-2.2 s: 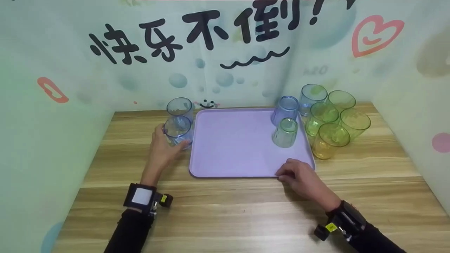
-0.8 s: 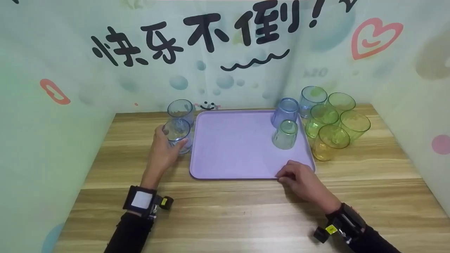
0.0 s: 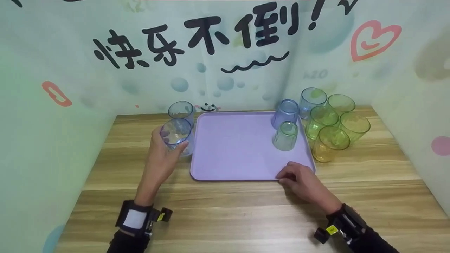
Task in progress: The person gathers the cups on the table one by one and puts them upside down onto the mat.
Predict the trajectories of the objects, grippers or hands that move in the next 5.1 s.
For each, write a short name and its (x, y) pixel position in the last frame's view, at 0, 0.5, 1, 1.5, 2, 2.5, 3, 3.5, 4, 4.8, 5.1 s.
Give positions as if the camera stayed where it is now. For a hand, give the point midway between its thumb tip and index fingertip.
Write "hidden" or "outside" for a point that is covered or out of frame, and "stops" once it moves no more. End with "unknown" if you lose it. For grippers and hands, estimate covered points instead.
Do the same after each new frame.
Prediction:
blue translucent cup: (178, 137) (184, 137) (203, 143) (219, 146) (233, 147) (251, 153) (252, 156) (260, 153) (268, 152) (286, 148) (290, 148)
left hand: (173, 130) (179, 131) (196, 137) (210, 138) (220, 142) (236, 150) (239, 153) (236, 170) (228, 175) stops
right hand: (277, 175) (277, 175) (275, 172) (276, 158) (274, 147) (267, 150) (268, 153) (276, 151) (284, 147) (302, 137) (304, 137)

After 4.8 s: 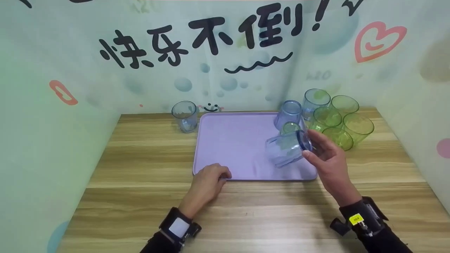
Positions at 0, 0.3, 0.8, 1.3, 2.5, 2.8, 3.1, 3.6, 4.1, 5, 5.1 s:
blue translucent cup: (288, 148) (292, 148) (297, 151) (298, 156) stops
left hand: (226, 174) (227, 174) (227, 174) (227, 174) (227, 174) (227, 174) (226, 174) (226, 173) (225, 174) (212, 149) (208, 141)
right hand: (305, 138) (307, 137) (307, 138) (304, 141) (303, 143) (304, 142) (302, 143) (271, 165) (264, 174) stops

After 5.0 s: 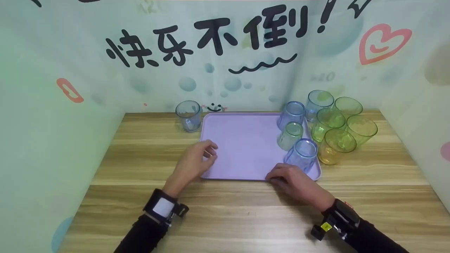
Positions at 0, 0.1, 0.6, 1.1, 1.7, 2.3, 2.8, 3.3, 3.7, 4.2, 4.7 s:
blue translucent cup: (189, 115) (189, 115) (189, 115) (189, 115) (189, 116) (187, 115) (186, 111) (198, 111) (216, 121) (240, 133) (259, 142)
left hand: (215, 148) (211, 140) (187, 113) (184, 109) (186, 107) (184, 107) (185, 103) (192, 104) (207, 114) (228, 128) (244, 137)
right hand: (268, 176) (268, 176) (268, 176) (267, 176) (268, 176) (268, 176) (268, 176) (268, 176) (267, 175) (268, 151) (272, 145)

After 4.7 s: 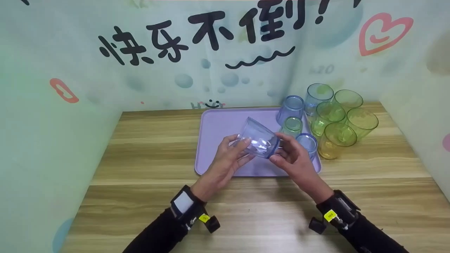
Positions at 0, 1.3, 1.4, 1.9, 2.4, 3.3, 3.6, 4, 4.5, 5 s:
blue translucent cup: (258, 138) (266, 134) (269, 131) (284, 111) (281, 117) (275, 114) (273, 113) (269, 110) stops
left hand: (243, 133) (239, 171) stops
right hand: (272, 141) (282, 134) (285, 130) (299, 108) (287, 108) (278, 102) (276, 100) (272, 98) stops

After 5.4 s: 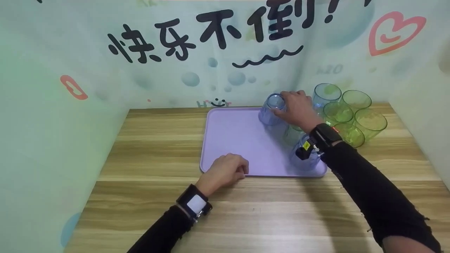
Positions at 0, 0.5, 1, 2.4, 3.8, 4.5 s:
right hand: (276, 98) (279, 95) (296, 90) (351, 103) (356, 140) (345, 139)

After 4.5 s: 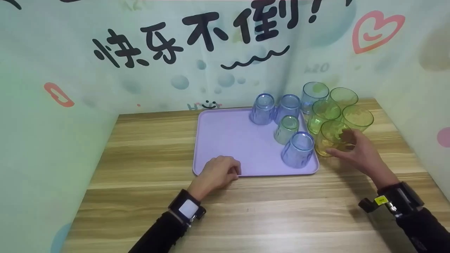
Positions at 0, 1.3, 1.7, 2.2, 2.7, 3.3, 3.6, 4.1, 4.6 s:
amber translucent cup: (333, 138) (335, 137) (346, 130) (347, 115) (329, 102) (302, 96) (290, 97) (280, 101) (276, 107)
right hand: (334, 136) (329, 134) (337, 129) (336, 113) (321, 101) (299, 95) (290, 96) (279, 97) (275, 98)

